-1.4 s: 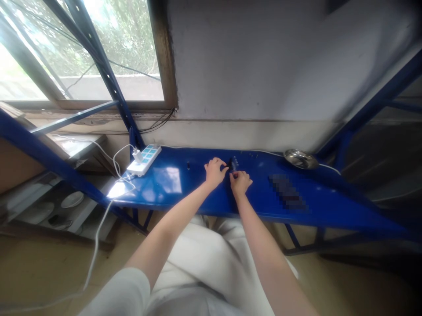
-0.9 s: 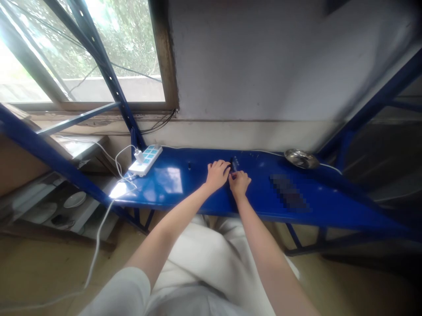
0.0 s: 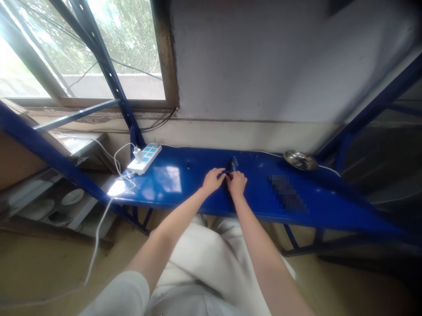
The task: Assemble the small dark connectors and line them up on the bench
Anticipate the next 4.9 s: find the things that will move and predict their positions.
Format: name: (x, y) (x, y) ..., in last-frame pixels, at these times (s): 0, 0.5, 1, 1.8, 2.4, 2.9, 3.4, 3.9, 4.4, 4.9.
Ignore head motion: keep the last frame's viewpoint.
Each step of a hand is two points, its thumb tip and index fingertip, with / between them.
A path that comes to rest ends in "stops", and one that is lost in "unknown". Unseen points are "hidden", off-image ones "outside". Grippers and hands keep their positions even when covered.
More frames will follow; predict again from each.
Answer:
small dark connector: (224, 174) (213, 172) (195, 166) stops
left hand: (224, 175)/(226, 170) (184, 173)/(187, 173) (185, 175)/(188, 176) (184, 175)/(188, 176) (198, 175)/(200, 175) (224, 178)/(231, 165) (226, 169)/(227, 169) (228, 165)/(229, 164) (225, 165)/(225, 165) (225, 172)/(232, 163)
right hand: (228, 175)/(229, 177) (213, 172)/(212, 172) (195, 170)/(193, 170) (194, 171)/(194, 166) (241, 174)/(244, 171) (235, 174)/(239, 171) (234, 172)/(235, 172) (233, 171)/(233, 172) (231, 172)/(231, 172) (230, 172)/(229, 173)

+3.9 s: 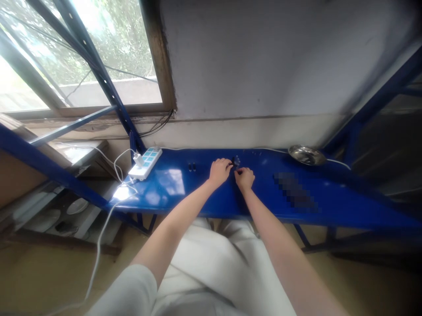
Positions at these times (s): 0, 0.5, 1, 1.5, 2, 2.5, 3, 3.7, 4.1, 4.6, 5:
small dark connector: (231, 165) (228, 166) (230, 168) (231, 170) (231, 173) (210, 170) (199, 167) stops
left hand: (231, 165)/(232, 164) (227, 166)/(228, 165) (228, 173)/(235, 163) (229, 171)/(231, 168) (220, 172)/(220, 170) (193, 173)/(197, 177) (192, 175)/(197, 178) (193, 174)/(197, 178) (196, 175)/(200, 179) (230, 178)/(232, 165) (231, 170)/(235, 163)
right hand: (237, 171)/(237, 172) (234, 171)/(234, 172) (233, 172)/(232, 173) (231, 172)/(232, 173) (230, 171)/(230, 172) (208, 174)/(208, 174) (200, 171)/(200, 172) (240, 172)/(239, 172) (235, 169)/(239, 170) (237, 170)/(237, 171) (238, 171)/(238, 172)

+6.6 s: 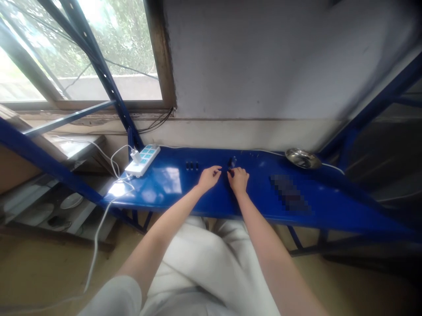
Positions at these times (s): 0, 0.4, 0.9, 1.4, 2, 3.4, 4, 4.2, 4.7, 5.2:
small dark connector: (229, 173) (215, 167) (202, 166) stops
left hand: (220, 173)/(222, 169) (197, 172)/(198, 173) (195, 173)/(197, 174) (195, 173)/(196, 174) (195, 173)/(197, 174) (196, 174)/(198, 174) (198, 175)/(200, 174) (212, 178)/(214, 177) (229, 169)/(232, 157) (228, 165)/(231, 162)
right hand: (230, 171)/(230, 172) (215, 169)/(215, 171) (202, 169)/(202, 170) (201, 170)/(202, 169) (205, 172)/(205, 170) (236, 170)/(235, 171) (238, 161)/(237, 160) (241, 164)/(239, 163) (251, 164)/(253, 160) (244, 167)/(245, 166)

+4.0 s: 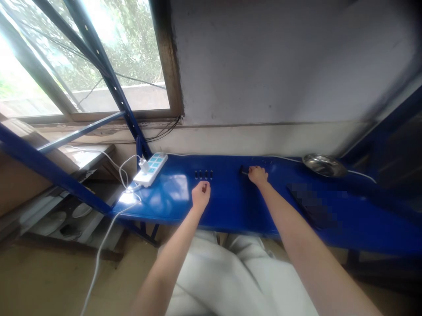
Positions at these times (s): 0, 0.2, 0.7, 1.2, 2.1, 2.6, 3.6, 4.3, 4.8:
small dark connector: (241, 170) (241, 170) (241, 171) (241, 171) (233, 179) (238, 182) (240, 181) (222, 174) (217, 174)
thin metal pin: (245, 174) (247, 174) (249, 174) (249, 175) (249, 179) (251, 182) (243, 181) hidden hidden
left hand: (209, 185)/(210, 185) (223, 189)/(226, 188) (241, 178)/(244, 166) (240, 174)/(243, 170) (237, 178)/(237, 177) (244, 181)/(241, 180) (244, 182)/(244, 178) (202, 185)/(205, 187) (202, 185)/(206, 188)
right hand: (250, 169)/(249, 168) (254, 172)/(251, 171) (266, 173)/(267, 168) (258, 177)/(259, 175) (257, 179)/(256, 180) (255, 178)/(254, 180) (242, 185)/(239, 180) (221, 178)/(221, 176) (217, 178)/(217, 175)

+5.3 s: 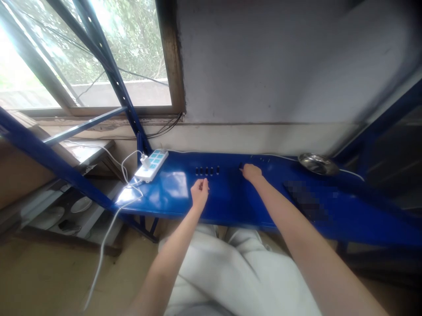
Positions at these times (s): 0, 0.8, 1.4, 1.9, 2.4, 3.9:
small dark connector: (242, 165) hidden hidden (242, 172) (237, 178) (236, 183)
left hand: (207, 180)/(210, 185) (243, 172)/(245, 160) (240, 169)/(244, 166) (244, 172)/(244, 172) (239, 177)/(238, 178) (232, 184)/(240, 179)

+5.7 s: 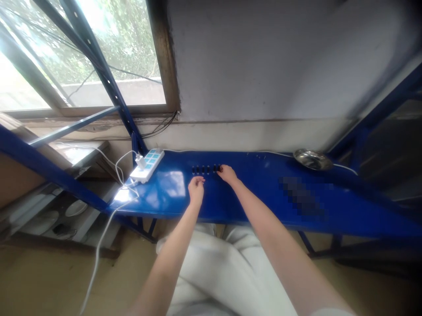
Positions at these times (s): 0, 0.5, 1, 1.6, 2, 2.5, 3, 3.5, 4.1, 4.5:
small dark connector: (219, 168) (219, 169) (219, 169) (219, 169) (219, 169) (219, 169) (219, 169) (220, 174) (223, 178) (224, 182)
left hand: (200, 183)/(203, 179) (202, 181)/(205, 179) (203, 180)/(206, 182) (202, 181)/(205, 182) (202, 180)/(205, 181) (202, 180)/(205, 181) (202, 180)/(205, 182) (210, 180)/(210, 174) (219, 179)/(220, 175) (220, 181)/(220, 180)
right hand: (218, 172)/(218, 173) (228, 176)/(228, 174) (231, 182)/(230, 184) (230, 184)/(228, 186) (229, 184)/(227, 185) (221, 176)/(221, 174) (218, 172)/(218, 171) (220, 176)/(220, 177) (229, 181)/(227, 179) (232, 182)/(231, 179)

